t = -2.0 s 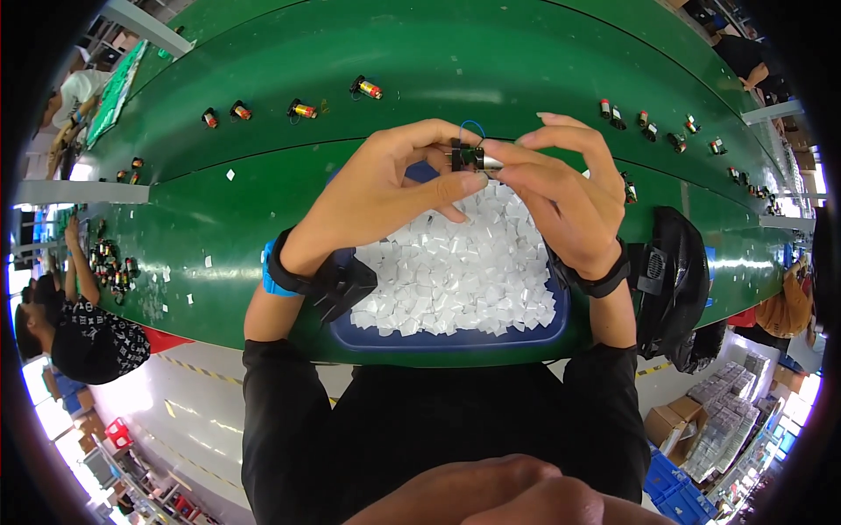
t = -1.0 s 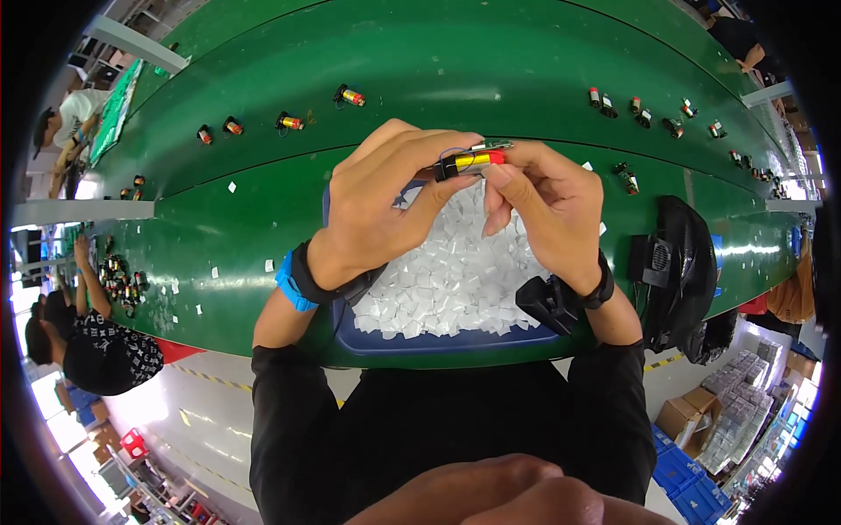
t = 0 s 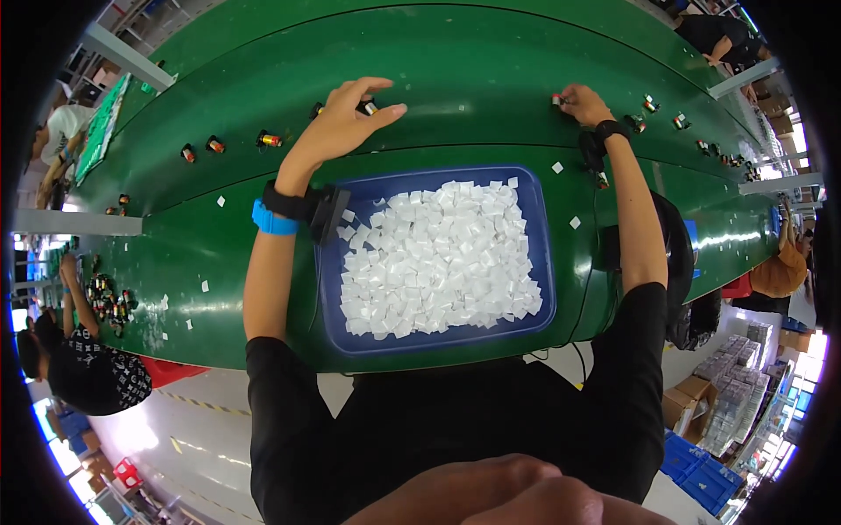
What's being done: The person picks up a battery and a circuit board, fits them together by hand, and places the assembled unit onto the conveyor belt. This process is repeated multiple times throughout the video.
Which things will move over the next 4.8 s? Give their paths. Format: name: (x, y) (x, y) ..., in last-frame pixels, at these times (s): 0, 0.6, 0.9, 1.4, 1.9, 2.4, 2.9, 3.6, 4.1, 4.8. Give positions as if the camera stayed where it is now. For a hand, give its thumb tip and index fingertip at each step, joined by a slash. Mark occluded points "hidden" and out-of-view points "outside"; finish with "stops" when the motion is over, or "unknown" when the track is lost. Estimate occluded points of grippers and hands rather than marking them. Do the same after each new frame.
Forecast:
red-tipped battery with circuit board: (561, 100) (447, 101) (444, 127) (444, 133) (444, 127) (445, 162) (445, 158) (451, 161) (451, 178) (468, 167)
left hand: (387, 103)/(378, 80) (453, 142)/(453, 129) (437, 171)/(433, 136) (423, 147)/(435, 146) (431, 159)/(421, 132) (435, 169)/(443, 149) (450, 181)/(453, 147) (446, 180)/(445, 137) (453, 187)/(454, 152) (466, 186)/(465, 167)
right hand: (558, 100)/(563, 92) (461, 103)/(471, 110) (456, 140)/(468, 139) (472, 156)/(475, 141) (478, 151)/(478, 120) (471, 175)/(462, 164) (479, 170)/(481, 156) (466, 179)/(464, 158) (462, 201)/(478, 170) (487, 178)/(487, 145)

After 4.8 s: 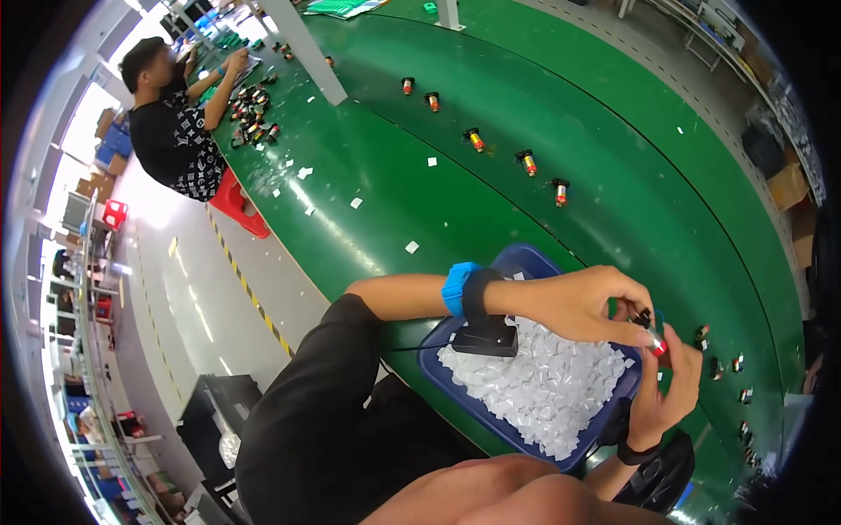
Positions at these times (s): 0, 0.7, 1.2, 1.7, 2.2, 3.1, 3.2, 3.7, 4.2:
red-tipped battery with circuit board: (650, 335) (640, 304) (630, 292) (579, 210) stops
red-tipped battery with circuit board: (702, 337) (702, 337) (702, 337) (704, 327) (692, 294) (673, 299) (662, 285) hidden hidden
left hand: (641, 345)/(643, 331) (651, 306)/(641, 318) (645, 291)/(630, 296) (624, 307)/(637, 274) (640, 320)/(637, 303) (653, 321)/(662, 298) (658, 318)/(663, 292) (667, 304)/(665, 302) (665, 308)/(665, 290)
right hand: (644, 347)/(667, 331) (647, 323)/(662, 309) (644, 314)/(660, 288) (704, 332)/(713, 331) (696, 301)/(693, 303) (678, 322)/(690, 307) (674, 322)/(692, 310) (670, 317)/(681, 313) (671, 376)/(676, 352)

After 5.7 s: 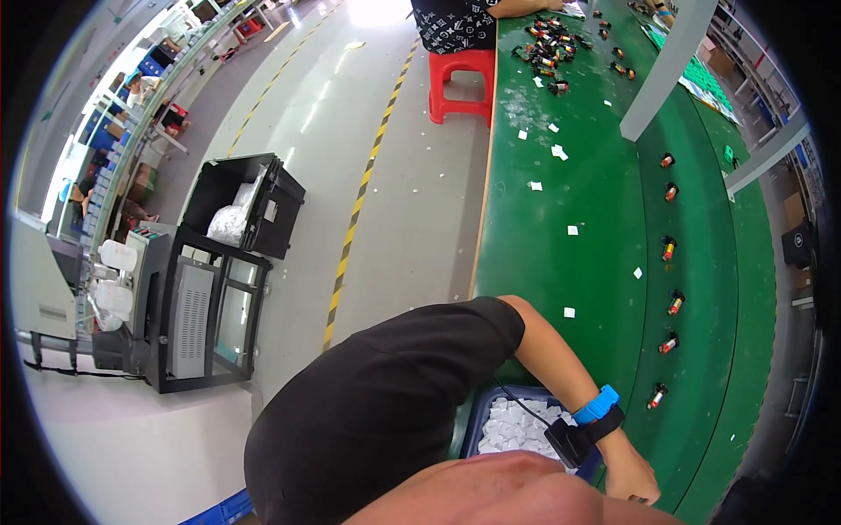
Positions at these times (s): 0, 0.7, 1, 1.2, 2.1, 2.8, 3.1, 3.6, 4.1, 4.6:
red-tipped battery with circuit board: (639, 500) outside (627, 516) outside outside outside outside outside stops
left hand: (614, 519)/(627, 509) outside outside/(612, 523) outside outside outside outside outside outside outside

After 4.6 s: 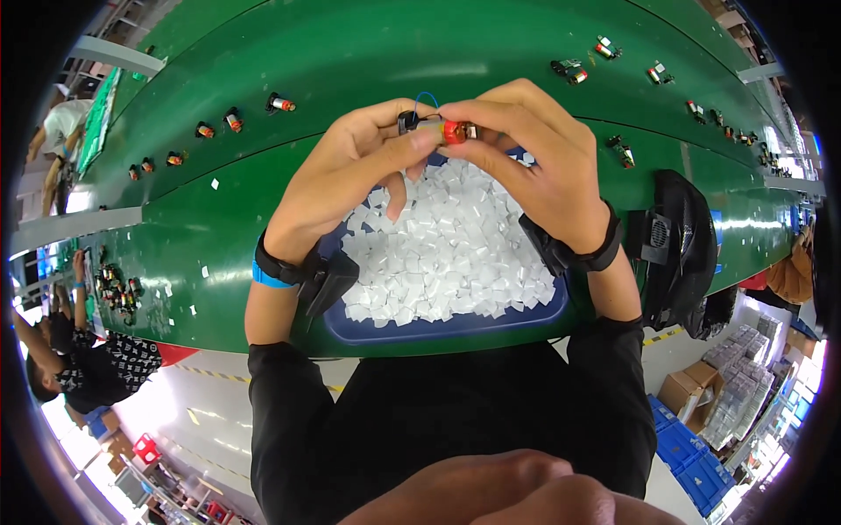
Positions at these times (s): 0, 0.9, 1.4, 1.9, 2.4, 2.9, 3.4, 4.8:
red-tipped battery with circuit board: (440, 130) (424, 103) (409, 61) stops
red-tipped battery with circuit board: (569, 71) (569, 71) (561, 77) (454, 123) (459, 133) (461, 138) (463, 119) (447, 103)
left hand: (432, 136)/(448, 132) (418, 93)/(426, 108) (352, 53)/(347, 42) (434, 134)/(438, 104) (428, 138)/(432, 113) (417, 145)/(421, 130) (403, 135)/(408, 121) (412, 129)/(406, 91)
right hand: (457, 150)/(450, 109) (490, 107)/(490, 71) (563, 68)/(567, 63) (488, 146)/(489, 140) (483, 158)/(497, 159) (484, 156)/(503, 158) (492, 150)/(509, 156) (494, 173)/(493, 156)

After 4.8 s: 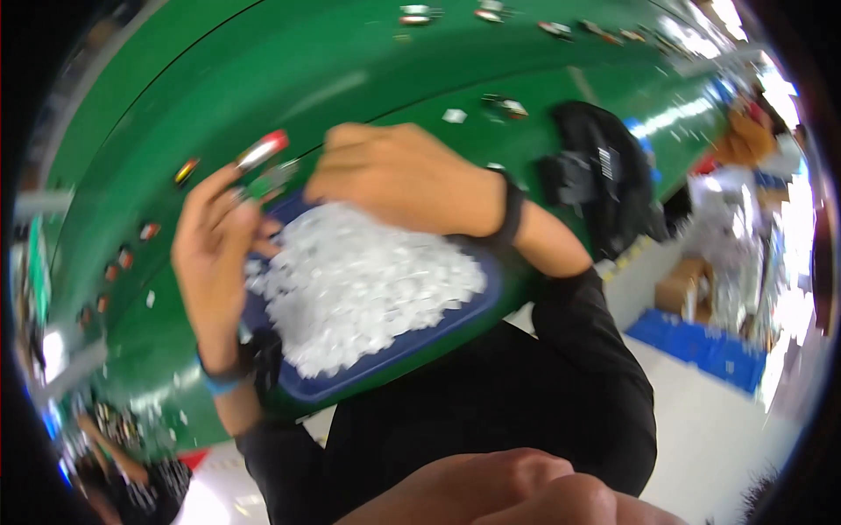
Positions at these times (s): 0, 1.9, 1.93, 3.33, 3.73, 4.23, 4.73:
red-tipped battery with circuit board: (265, 163) (229, 243) (229, 244) (180, 363) (188, 384) (178, 408) (203, 142)
left hand: (247, 203)/(234, 166) (308, 218)/(284, 175) (308, 218)/(284, 176) (300, 211)/(318, 189) (321, 216)/(342, 193) (334, 227)/(344, 203) (251, 114)/(249, 112)
right hand: (341, 205)/(331, 190) (325, 194)/(325, 147) (325, 187)/(325, 145) (368, 160)/(353, 149) (373, 185)/(349, 166) (375, 192)/(345, 180) (400, 59)/(395, 46)

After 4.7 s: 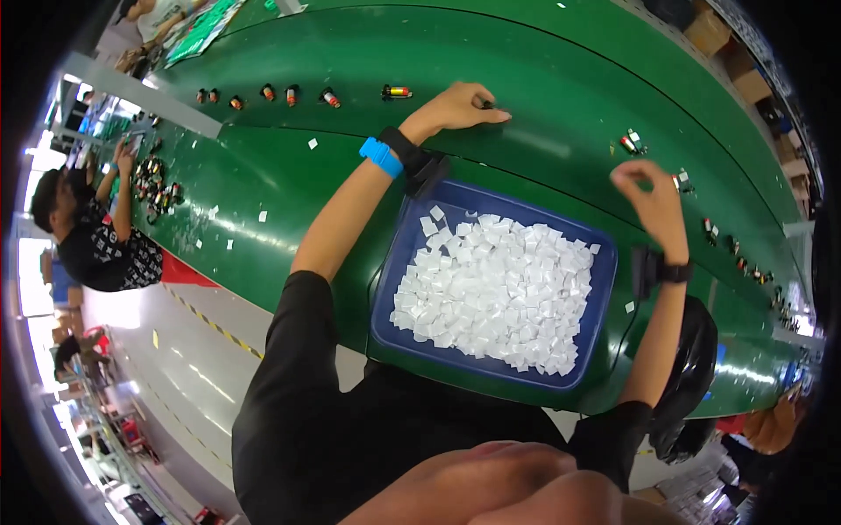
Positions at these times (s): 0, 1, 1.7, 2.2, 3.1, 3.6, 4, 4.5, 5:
red-tipped battery with circuit board: (486, 105) (417, 103) stops
red-tipped battery with circuit board: (632, 142) (586, 183) (582, 193) (575, 193) (564, 215) (570, 219) (585, 220) (579, 224) (549, 219)
left hand: (508, 117)/(501, 112) (571, 222)/(556, 219) (574, 229)/(566, 206) (567, 199)/(558, 210) (556, 230)/(544, 216) (549, 227)/(538, 216) (565, 232)/(564, 216) (570, 239)/(558, 223) (550, 236)/(552, 218)
right hand: (622, 176)/(624, 165) (610, 179)/(615, 184) (599, 205)/(597, 194) (598, 218)/(601, 208) (586, 222)/(588, 204) (576, 232)/(584, 209) (589, 230)/(599, 204) (599, 243)/(608, 220) (579, 240)/(578, 225)

